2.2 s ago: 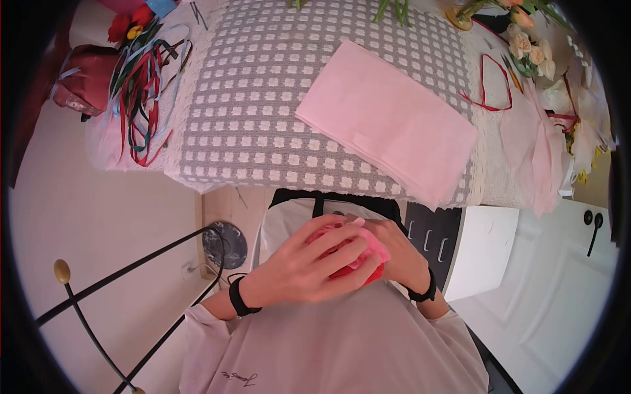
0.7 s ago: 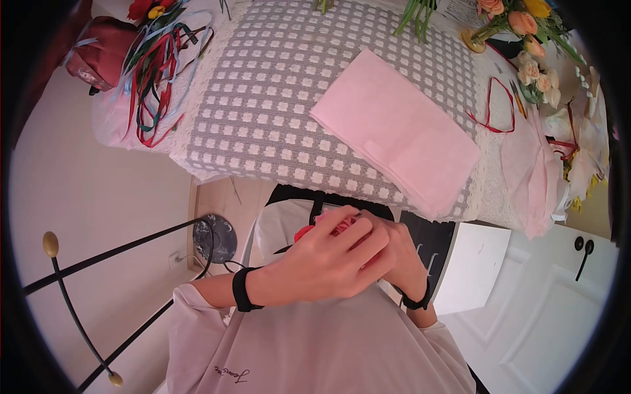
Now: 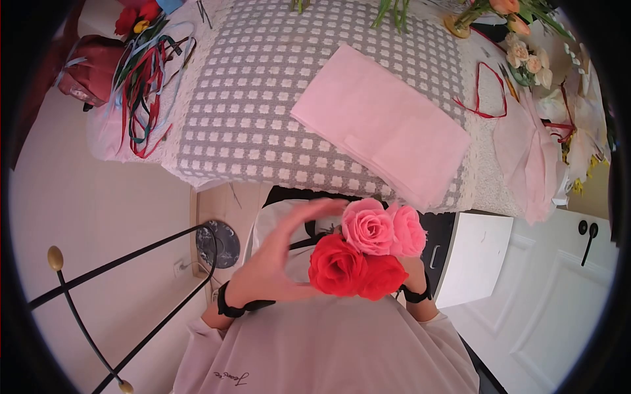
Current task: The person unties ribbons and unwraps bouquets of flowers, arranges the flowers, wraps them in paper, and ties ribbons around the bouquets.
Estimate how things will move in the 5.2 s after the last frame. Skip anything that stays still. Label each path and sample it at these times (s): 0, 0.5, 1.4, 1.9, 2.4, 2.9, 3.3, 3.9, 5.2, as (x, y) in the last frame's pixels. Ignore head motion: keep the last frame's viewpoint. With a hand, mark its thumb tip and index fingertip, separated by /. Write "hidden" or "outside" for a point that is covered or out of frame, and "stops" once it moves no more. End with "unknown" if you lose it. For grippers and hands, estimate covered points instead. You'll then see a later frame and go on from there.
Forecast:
bunch of red and pink roses: (367, 248) (346, 258) (366, 228) (366, 228) (360, 235) (351, 232) (353, 231) (344, 228) (357, 259)
left hand: (338, 297)/(330, 209) (341, 299)/(362, 228) (358, 280)/(354, 178) (329, 265)/(365, 240) (320, 269)/(341, 261) (317, 271)/(337, 256) (318, 268)/(326, 261) (306, 272)/(322, 255) (330, 145)/(352, 108)
right hand: (347, 247)/(346, 222) (333, 251)/(331, 220) (350, 267)/(344, 235) (349, 274)/(341, 245) (347, 273)/(336, 250) (345, 270)/(333, 251) (341, 268)/(331, 247) (334, 267)/(329, 244) (339, 263)/(334, 233)

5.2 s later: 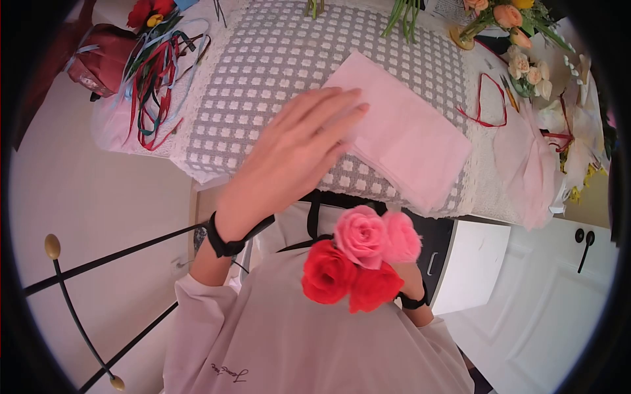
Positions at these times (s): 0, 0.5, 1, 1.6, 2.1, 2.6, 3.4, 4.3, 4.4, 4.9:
bunch of red and pink roses: (361, 258) (457, 260) (521, 277) (473, 216) (466, 219) (475, 229) (460, 224) (458, 234) (455, 232) (447, 230)
folded pink wrapping paper: (396, 130) (397, 128) (333, 195) (351, 242) (355, 256) (370, 264) (363, 267) (344, 287) stops
left hand: (340, 145)/(363, 111) (350, 110)/(337, 63) (303, 199)/(301, 193) (339, 221)/(354, 210) (345, 240)/(364, 215) (354, 258)/(375, 229) (352, 264)/(370, 231) (343, 252)/(351, 266) (342, 264)/(348, 276) (365, 245)/(381, 252)
right hand: (342, 262)/(339, 233) (382, 267)/(385, 263) (444, 290)/(449, 294) (411, 229)/(406, 225) (401, 235)/(394, 233) (407, 243)/(407, 242) (397, 246)/(392, 244) (382, 266)/(378, 267) (380, 268)/(377, 270) (373, 259)/(377, 266)

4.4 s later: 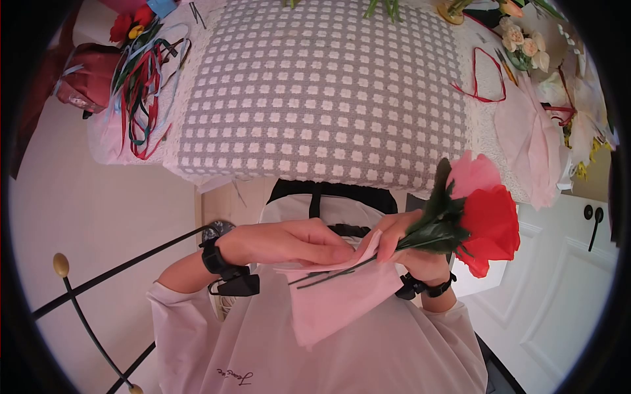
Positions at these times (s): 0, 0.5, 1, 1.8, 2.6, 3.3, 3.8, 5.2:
bunch of red and pink roses: (458, 217) (450, 215) (452, 225) (443, 231) (431, 226) (430, 205) (404, 158) (405, 197)
folded pink wrapping paper: (341, 288) (343, 285) (337, 287) (349, 283) (348, 277) (352, 261) (351, 273) (326, 298)
left hand: (341, 257)/(350, 269) (364, 237)/(383, 241) (366, 246)/(364, 274) (354, 264)/(357, 267) (358, 264)/(352, 266) (354, 251)/(370, 224) (332, 216)/(341, 198) (336, 247)/(366, 222)
right hand: (381, 260)/(378, 262) (372, 251)/(377, 258) (368, 267)/(373, 262) (369, 266)/(372, 264) (358, 265)/(359, 259) (372, 269)/(373, 236) (378, 266)/(369, 229) (351, 251)/(350, 213)

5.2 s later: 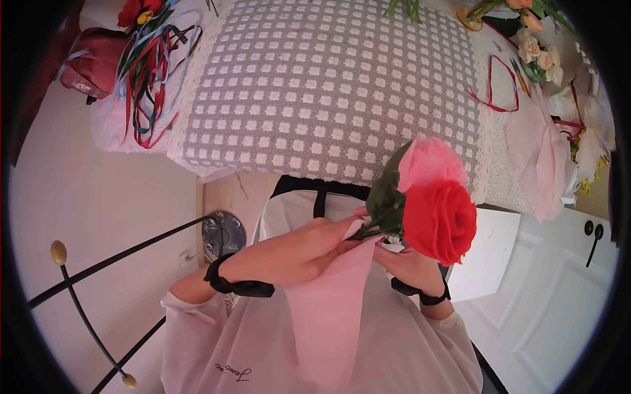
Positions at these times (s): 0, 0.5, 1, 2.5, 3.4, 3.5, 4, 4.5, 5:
bunch of red and pink roses: (416, 202) (412, 233) (408, 240) (437, 269) (442, 273) (440, 266) (445, 234) (437, 220) (442, 193)
folded pink wrapping paper: (330, 300) (325, 310) (317, 318) (320, 325) (313, 324) (311, 318) (335, 272) (320, 293) (341, 254)
left hand: (343, 249)/(374, 225) (347, 262)/(384, 230) (361, 278)/(365, 282) (332, 282)/(345, 286) (332, 289)/(339, 291) (335, 281)/(343, 280) (315, 241)/(321, 231) (290, 238)/(310, 218) (318, 238)/(315, 233)
right hand: (357, 253)/(359, 216) (357, 254)/(361, 235) (355, 269)/(360, 253) (369, 294)/(360, 288) (373, 295)/(364, 294) (368, 287)/(364, 280) (356, 264)/(355, 209) (393, 345)/(394, 333) (371, 255)/(378, 240)

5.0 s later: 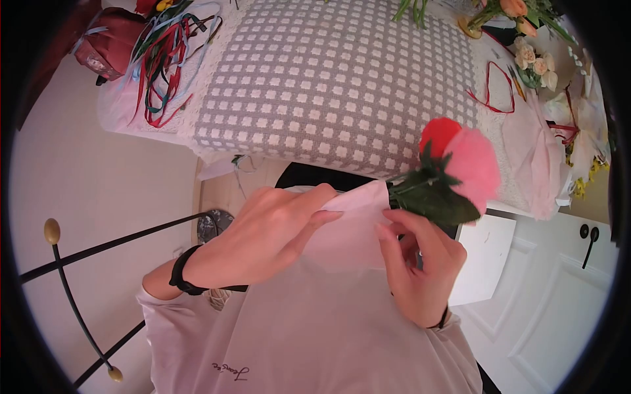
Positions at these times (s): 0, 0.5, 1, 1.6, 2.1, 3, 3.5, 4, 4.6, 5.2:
bunch of red and pink roses: (446, 172) (437, 158) (441, 164) (437, 162) (450, 185) (453, 197) (441, 177) (474, 184) (494, 198) (488, 191)
folded pink wrapping paper: (350, 231) (354, 222) (351, 236) (351, 244) (349, 228) (351, 253) (348, 222) (366, 254) (366, 254) (358, 230)
left hand: (328, 215)/(325, 209) (340, 221)/(324, 221) (340, 226)/(333, 229) (345, 227)/(346, 233) (338, 230)/(338, 223) (340, 233)/(342, 226) (331, 212)/(338, 202) (329, 230)/(364, 217) (344, 219)/(367, 209) (353, 223)/(377, 205)
right hand: (379, 234)/(387, 218) (382, 205)/(394, 205) (382, 228)/(389, 227) (381, 218)/(391, 221) (368, 253)/(385, 217) (370, 234)/(378, 227) (377, 231)/(386, 216) (417, 264)/(438, 216) (433, 224)/(417, 210) (434, 227)/(427, 213)

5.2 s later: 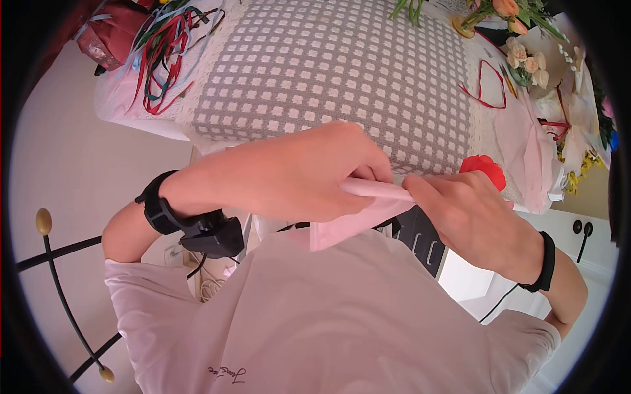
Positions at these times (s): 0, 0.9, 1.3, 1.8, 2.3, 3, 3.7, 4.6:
bunch of red and pink roses: (483, 171) (458, 262) (443, 261) (412, 264) (408, 283) (417, 284) (421, 277) (403, 199)
folded pink wrapping paper: (357, 213) (356, 230) (352, 234) (326, 194) (301, 242) (312, 261) (313, 270) (346, 260)
left hand: (353, 203)/(375, 188) (360, 219)/(361, 199) (378, 130)/(394, 158) (362, 181)/(383, 193) (338, 226)/(347, 232) (356, 248)/(362, 252) (349, 239)/(356, 244) (339, 200)/(343, 200)
right hand: (431, 210)/(425, 196) (444, 220)/(448, 218) (430, 215)/(418, 212) (382, 218)/(370, 228) (366, 250)/(369, 267) (371, 269)/(378, 286) (377, 271)/(381, 284) (385, 245)/(386, 231)

